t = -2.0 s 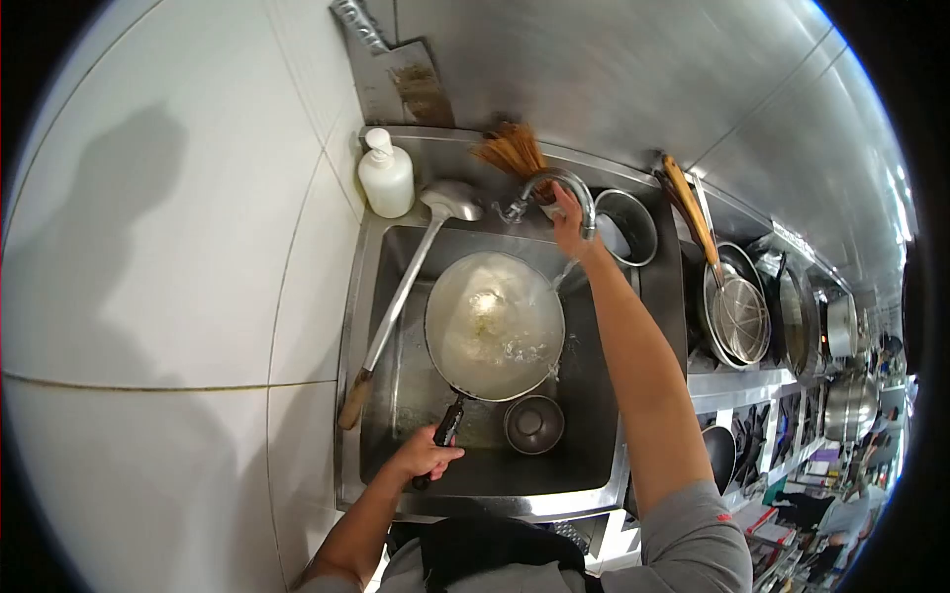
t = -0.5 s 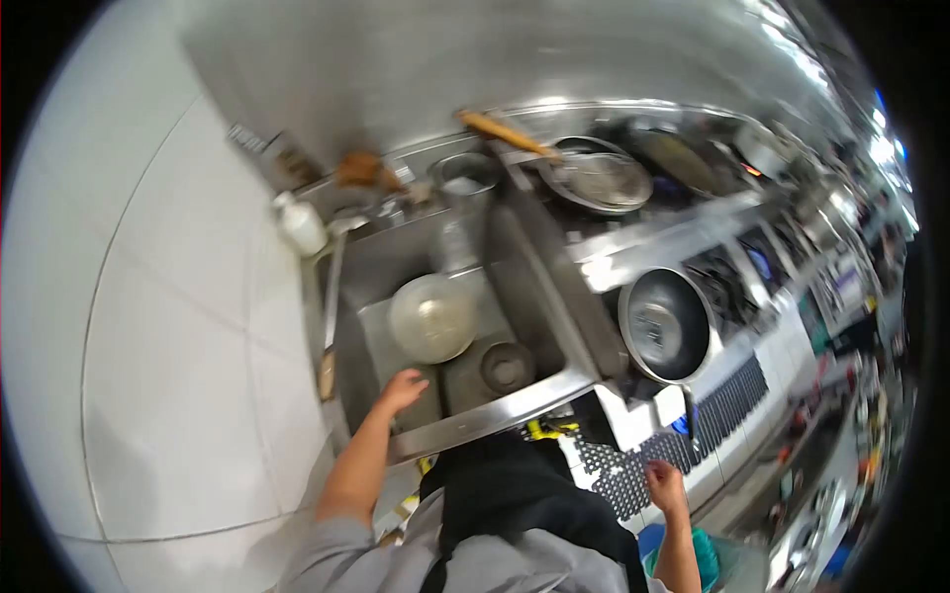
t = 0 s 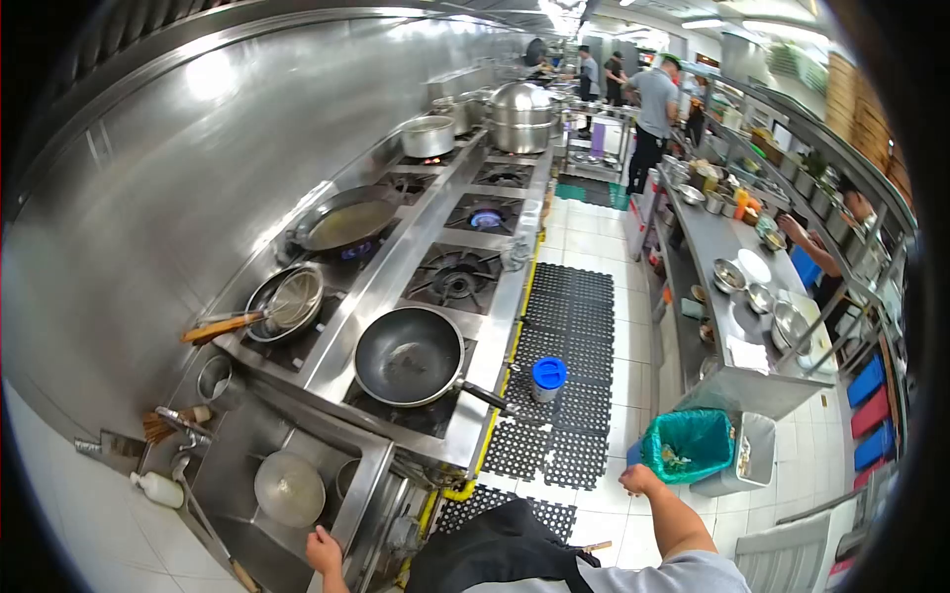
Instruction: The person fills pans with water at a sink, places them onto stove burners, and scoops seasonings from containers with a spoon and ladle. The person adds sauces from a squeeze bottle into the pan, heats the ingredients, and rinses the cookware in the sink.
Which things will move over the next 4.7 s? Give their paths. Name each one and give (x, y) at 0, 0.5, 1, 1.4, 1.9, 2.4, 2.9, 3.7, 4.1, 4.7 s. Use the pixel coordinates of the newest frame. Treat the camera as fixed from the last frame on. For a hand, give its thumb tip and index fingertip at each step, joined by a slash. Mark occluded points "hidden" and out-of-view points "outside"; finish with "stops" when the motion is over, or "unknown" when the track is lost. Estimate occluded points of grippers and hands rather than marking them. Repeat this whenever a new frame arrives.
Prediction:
left hand: (318, 523)/(322, 536) (331, 521)/(321, 526) (324, 520)/(320, 530) (326, 520)/(324, 530) (322, 524)/(325, 535) (321, 525)/(326, 536) (318, 527)/(324, 538) (321, 527)/(324, 537) (292, 523)/(302, 528) (311, 522)/(308, 532)
right hand: (620, 475)/(621, 477) (656, 544)/(652, 550) (637, 528)/(635, 530) (621, 511)/(620, 514) (581, 471)/(582, 471) (602, 497)/(603, 498) (599, 491)/(599, 492) (600, 500)/(601, 502) (619, 434)/(617, 433) (267, 440)/(264, 437)

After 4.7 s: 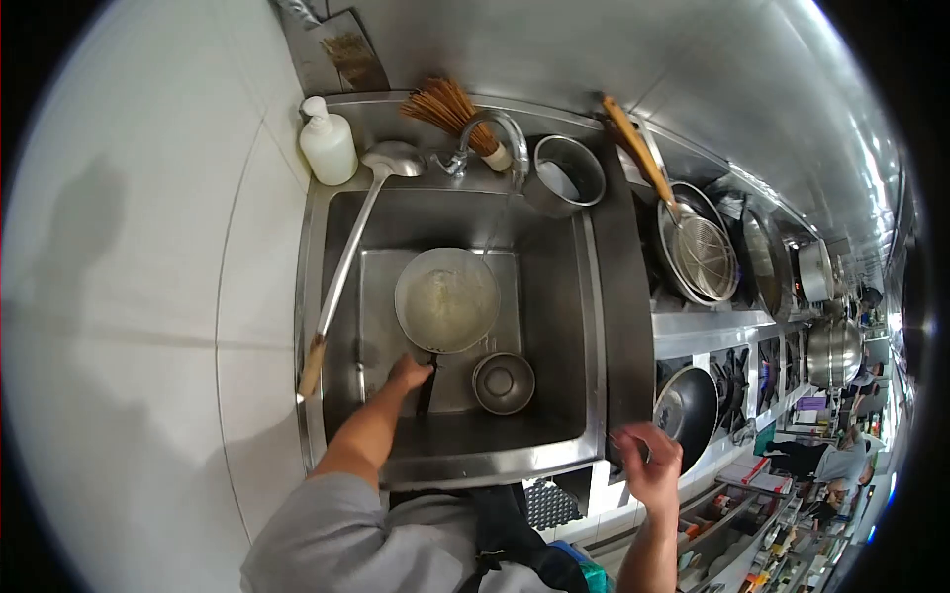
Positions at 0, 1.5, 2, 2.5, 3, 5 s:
silver pan with black handle: (447, 301) (451, 304) (451, 303) (452, 304) (444, 297) (709, 365)
curved chrome faucet: (491, 125) (528, 121) (533, 120) (541, 120) (516, 130) hidden
left hand: (433, 365)/(410, 355) (439, 374)/(433, 381) (435, 371)/(427, 377) (431, 375)/(424, 378) (412, 370)/(407, 368) (656, 520)/(656, 527)
right hand: (625, 435)/(627, 430) (438, 172)/(428, 155) (446, 178)/(434, 158) (448, 180)/(437, 159) (510, 390)/(507, 369) outside

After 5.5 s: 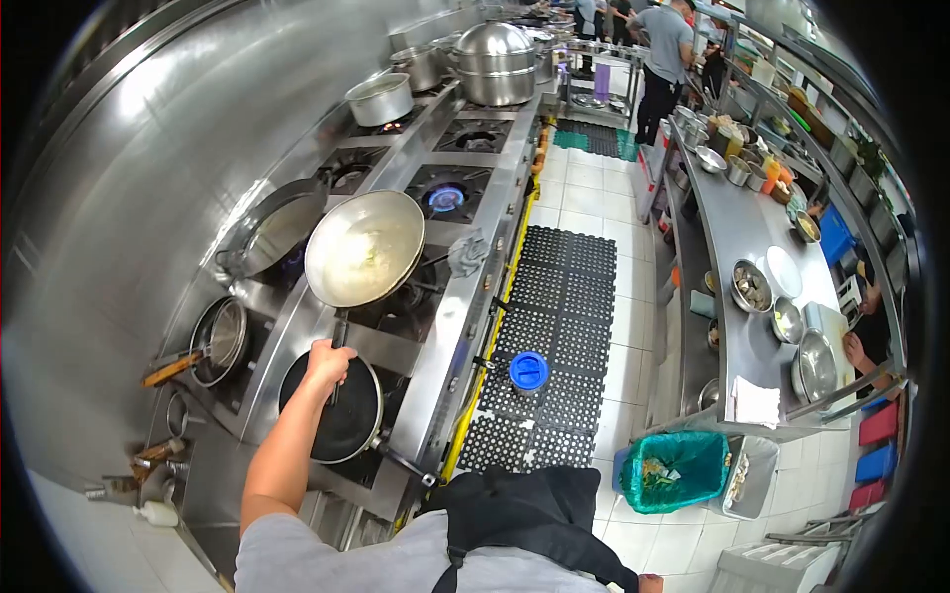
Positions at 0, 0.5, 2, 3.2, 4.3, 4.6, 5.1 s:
silver pan with black handle: (364, 249) (434, 198) (442, 178) stops
left hand: (355, 350)/(346, 354) (459, 257)/(454, 260) (495, 191)/(498, 203) (523, 255)/(515, 259) (627, 258)/(627, 262) (645, 251)/(647, 256) (638, 294)/(639, 300)
right hand: (640, 576)/(637, 575) (648, 510)/(645, 507) (617, 199)/(624, 207) (596, 150)/(600, 154) (530, 175)/(529, 178) (539, 182)/(540, 183) (549, 208)/(546, 212)

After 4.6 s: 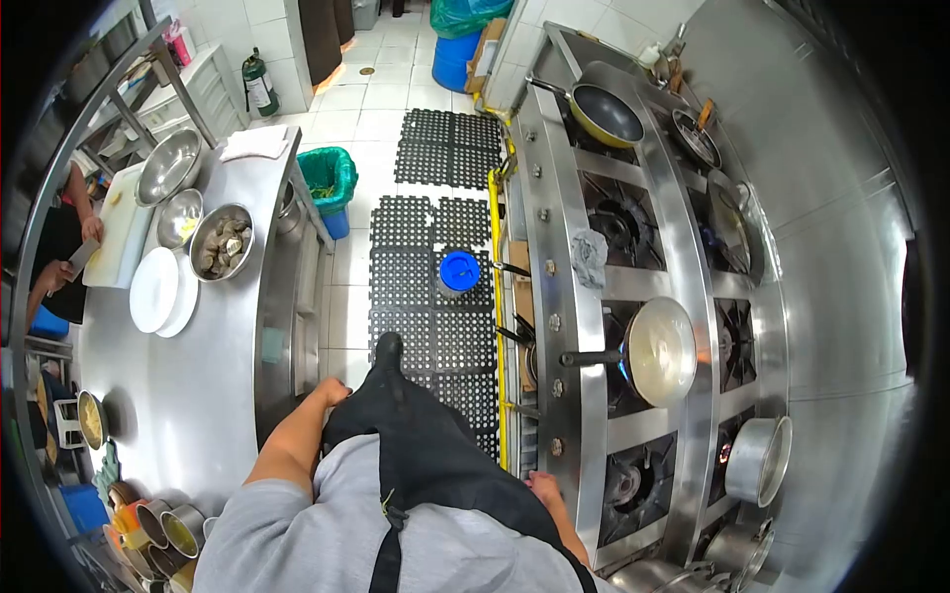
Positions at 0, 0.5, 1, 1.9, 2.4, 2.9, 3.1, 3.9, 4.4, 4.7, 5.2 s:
left hand: (353, 387)/(347, 390) (361, 326)/(357, 328) (367, 202)/(364, 205) (369, 107)/(365, 108) (492, 24)/(492, 26) (582, 30)/(586, 30) (594, 41)/(603, 38) (597, 35)/(616, 44) (672, 71)/(672, 84) (668, 83)/(663, 91) (661, 66)/(665, 71)
right hand: (529, 468)/(525, 472) (507, 420)/(507, 420) (478, 264)/(478, 274) (517, 61)/(510, 73) (542, 42)/(541, 48) (568, 39)/(567, 44) (572, 37)/(570, 42) (592, 27)/(597, 34) (564, 14)/(559, 15) (559, 12)/(554, 13) (552, 10)/(547, 10)

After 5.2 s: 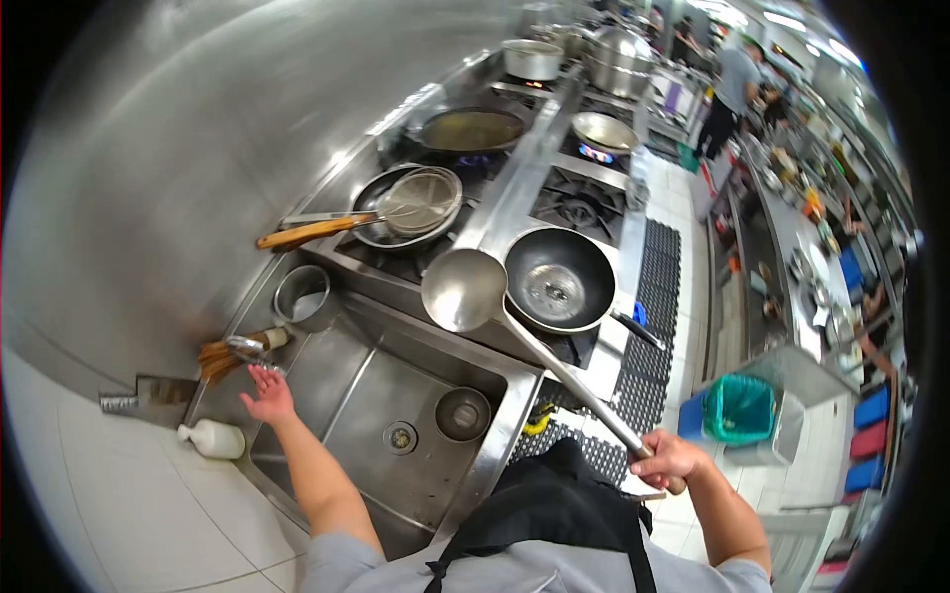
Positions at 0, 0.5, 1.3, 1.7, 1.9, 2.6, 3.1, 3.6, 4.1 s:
long steel ladle with wooden grip: (546, 356) (699, 301) (735, 291) (669, 267) (596, 298) (405, 390) (388, 378) (387, 396) (393, 378)
black wok with yellow exterior: (558, 280) (558, 280) (582, 268) (453, 326) (371, 381) (340, 390) (337, 382) stops
left hand: (242, 386)/(255, 366) (572, 367)/(578, 366) (640, 337)/(634, 354) (547, 449)/(535, 457) (467, 473)/(458, 484) (414, 465)/(411, 478) (410, 457)/(406, 467) (404, 462)/(399, 470) (402, 465)/(396, 474)
right hand: (632, 469)/(640, 470) (718, 412)/(720, 419) (751, 382)/(752, 388) (716, 369)/(715, 370) (670, 396)/(675, 396) (490, 426)/(502, 423) (471, 412)/(479, 405) stops

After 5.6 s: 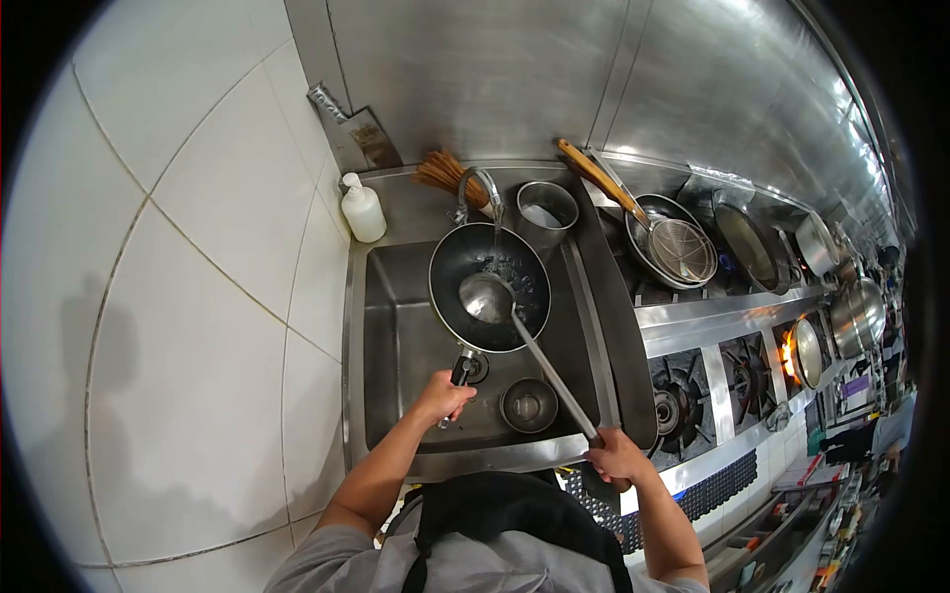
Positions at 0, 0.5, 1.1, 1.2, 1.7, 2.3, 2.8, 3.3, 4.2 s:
long steel ladle with wooden grip: (543, 360) (586, 365) (540, 331) (532, 328) (535, 327) (540, 330) (539, 328) (543, 326) (564, 344)
black wok with yellow exterior: (488, 288) (444, 314) (416, 351) (421, 356) (418, 359) (425, 352) (438, 336) (441, 335) (448, 341)
left hand: (475, 388)/(464, 389) (397, 407)/(388, 397) (429, 468)/(414, 470) (438, 474)/(422, 477) (442, 475)/(425, 476) (436, 458)/(422, 458) (444, 439)/(431, 437) (446, 441)/(432, 437) (442, 447)/(432, 446)
right hand: (586, 448)/(590, 448) (610, 455)/(612, 450) (566, 376)/(557, 372) (564, 371)/(557, 368) (574, 367)/(566, 365) (577, 369)/(567, 368) (582, 369)/(572, 367) (587, 377)/(578, 373) (584, 392)/(577, 387)

